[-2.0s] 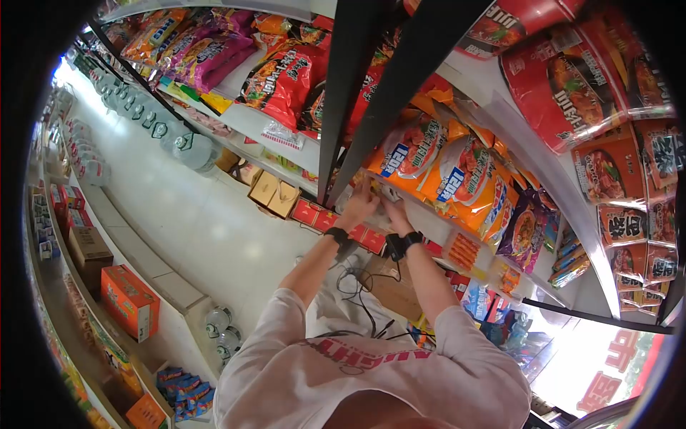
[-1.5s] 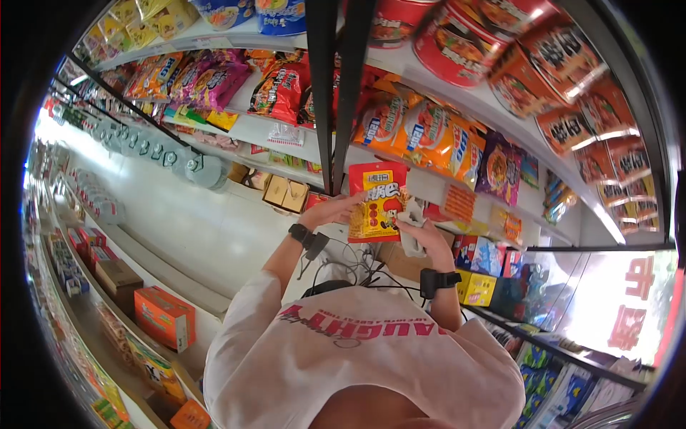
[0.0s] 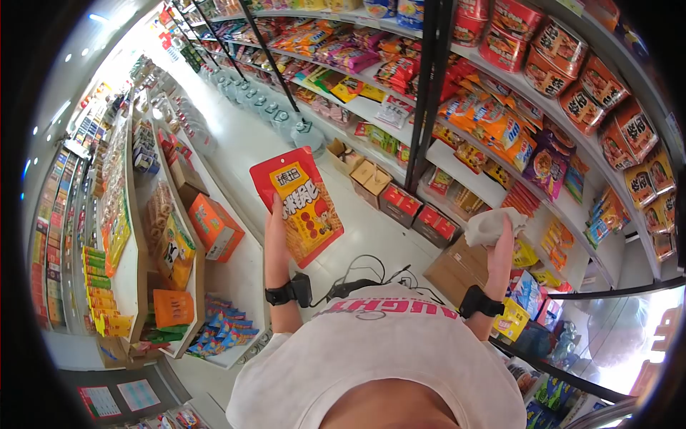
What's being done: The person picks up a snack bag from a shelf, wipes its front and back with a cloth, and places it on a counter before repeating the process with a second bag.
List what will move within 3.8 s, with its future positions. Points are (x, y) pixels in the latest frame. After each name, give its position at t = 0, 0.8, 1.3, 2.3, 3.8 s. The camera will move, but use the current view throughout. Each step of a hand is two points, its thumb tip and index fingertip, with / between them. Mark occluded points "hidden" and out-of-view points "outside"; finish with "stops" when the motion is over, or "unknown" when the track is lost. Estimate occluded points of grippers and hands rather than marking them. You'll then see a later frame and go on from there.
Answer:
red and yellow snack bag: (298, 206) (259, 197) (325, 225) (255, 192) (274, 200)
off-white wiping cloth: (491, 226) (394, 158) (337, 149) (321, 178) (312, 180)
left hand: (275, 195)/(291, 191) (235, 193)/(252, 186) (317, 193)/(321, 172) (216, 190)/(243, 173) (245, 186)/(268, 180)
right hand: (508, 216)/(501, 212) (384, 156)/(400, 147) (320, 162)/(329, 148) (314, 169)/(311, 168) (300, 183)/(304, 180)

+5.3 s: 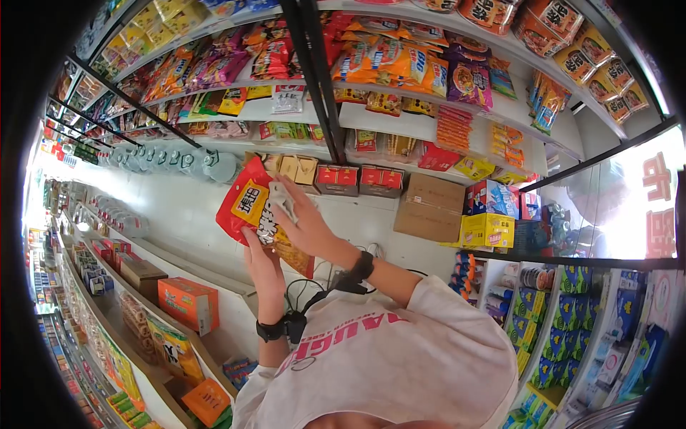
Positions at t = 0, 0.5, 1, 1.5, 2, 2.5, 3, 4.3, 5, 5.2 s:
red and yellow snack bag: (257, 214) (152, 306) (135, 288) (109, 244) (89, 282) (92, 342) (116, 392) (105, 362) hidden hidden
off-white wiping cloth: (282, 199) (192, 270) (161, 243) (132, 206) (111, 243) (99, 307) (124, 379) (100, 278) (207, 138) (251, 122)
left hand: (244, 230)/(256, 215) (154, 305)/(162, 290) (148, 295)/(148, 289) (118, 259)/(127, 253) (105, 288)/(106, 290) (108, 336)/(104, 343) (133, 385)/(131, 389) (101, 314)/(100, 314) (203, 153)/(207, 147) (246, 137)/(252, 133)
right hand: (276, 212)/(280, 183) (185, 289)/(189, 275) (154, 249)/(156, 239) (127, 222)/(129, 214) (109, 258)/(111, 255) (102, 317)/(103, 314) (126, 373)/(118, 379) (98, 278)/(102, 277) (202, 134)/(210, 133) (246, 121)/(255, 121)

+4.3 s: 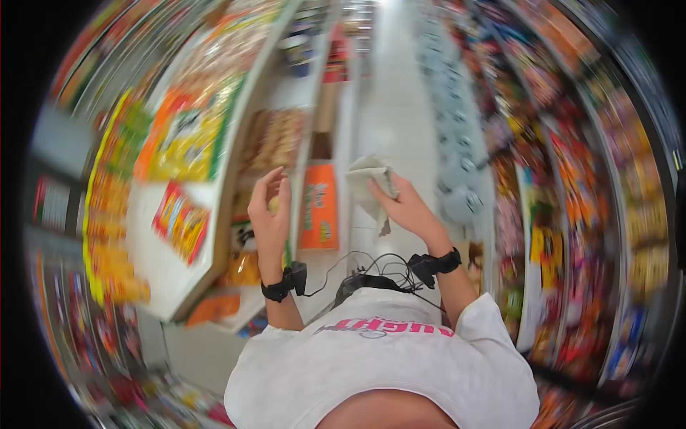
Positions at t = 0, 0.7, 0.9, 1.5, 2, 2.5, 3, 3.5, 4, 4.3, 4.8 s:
red and yellow snack bag: hidden hidden hidden hidden hidden hidden (504, 415) outside (557, 421) (567, 423) outside
off-white wiping cloth: (370, 184) (541, 376) (538, 389) (517, 401) (506, 412) (495, 422) outside outside outside outside outside
left hand: (285, 184)/(281, 172) (530, 363)/(532, 359) (529, 376)/(530, 374) (509, 388)/(508, 388) (524, 385)/(524, 380) (520, 385)/(522, 380) (506, 413)/(505, 416) (543, 422)/(547, 423) (562, 413)/(564, 410) (558, 426)/(570, 417) outside
right hand: (372, 184)/(368, 179) (545, 380)/(542, 368) (540, 392)/(538, 385) (520, 401)/(518, 397) (520, 404)/(520, 402) (519, 407)/(515, 405) outside outside outside outside outside

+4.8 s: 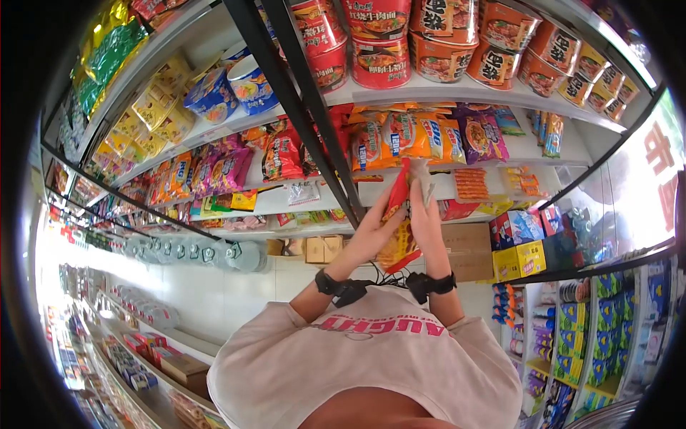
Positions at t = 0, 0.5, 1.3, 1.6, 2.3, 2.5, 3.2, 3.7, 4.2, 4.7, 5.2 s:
red and yellow snack bag: (399, 223) (380, 257) (200, 291) (191, 308) (213, 276) (219, 252) (217, 250) (222, 273) (197, 302) (176, 317) (172, 303)
off-white wiping cloth: (421, 180) (381, 196) (207, 324) (193, 295) (272, 290) (254, 252) (236, 293) (277, 261) (210, 284) (198, 301) (219, 309)
left hand: (405, 213)/(398, 180) (382, 251)/(380, 237) (192, 304)/(203, 288) (178, 313)/(184, 297) (189, 284)/(198, 270) (204, 275)/(186, 270) (200, 267)/(211, 244) (193, 277)/(205, 258) (189, 308)/(190, 298) (170, 323)/(168, 314) (175, 319)/(166, 307)
right hand: (414, 186)/(408, 175) (382, 207)/(379, 191) (213, 329)/(193, 308) (193, 307)/(184, 283) (231, 272)/(238, 256) (239, 264)/(244, 249) (244, 295)/(220, 275) (250, 254)/(250, 249) (197, 284)/(202, 281) (194, 308)/(196, 301) (198, 295)/(199, 277)

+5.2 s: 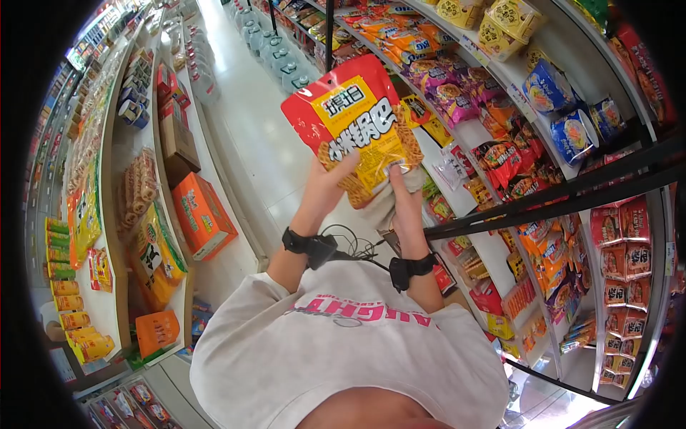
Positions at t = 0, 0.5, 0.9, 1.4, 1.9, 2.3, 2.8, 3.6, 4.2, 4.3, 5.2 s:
red and yellow snack bag: (356, 131) (347, 128) (326, 124) (388, 143) (331, 160) (265, 151) (225, 133) (218, 93) (186, 82) (174, 86) (100, 146)
off-white wiping cloth: (388, 198) (389, 196) (407, 159) (361, 142) (380, 171) (320, 138) (265, 161) (269, 88) (222, 76) (213, 77) (120, 124)
left hand: (356, 155)/(352, 128) (355, 157)/(346, 131) (331, 141)/(324, 121) (368, 184)/(373, 151) (328, 171)/(332, 150) (261, 157)/(265, 147) (221, 158)/(194, 148) (193, 94)/(207, 89) (184, 94)/(188, 94) (170, 95)/(175, 95) (107, 146)/(98, 154)
right hand: (393, 166)/(402, 151) (377, 175)/(380, 159) (425, 155)/(410, 148) (358, 150)/(364, 124) (380, 138)/(371, 134) (297, 133)/(308, 125) (245, 158)/(251, 138) (257, 85)/(256, 93) (209, 79)/(212, 80) (204, 76)/(208, 78) (112, 133)/(113, 134)

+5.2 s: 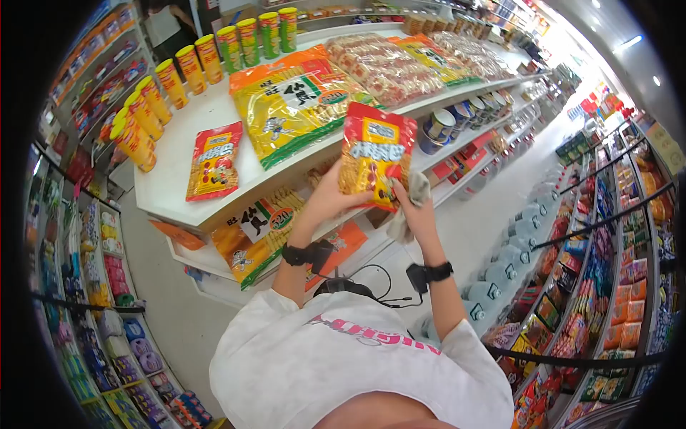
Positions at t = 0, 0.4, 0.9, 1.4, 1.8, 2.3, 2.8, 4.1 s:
red and yellow snack bag: (376, 156) (305, 112) (309, 105) (309, 105) hidden hidden hidden hidden
off-white wiping cloth: (413, 199) (355, 128) (382, 164) (453, 355) outside outside outside hidden
left hand: (373, 194)/(363, 159) (311, 143)/(302, 121) (313, 136)/(303, 114) (384, 148)/(376, 125) (453, 396)/(467, 393) outside outside outside
right hand: (398, 185)/(398, 180) (345, 124)/(355, 115) (376, 174)/(383, 161) (467, 352)/(466, 347) outside outside outside outside

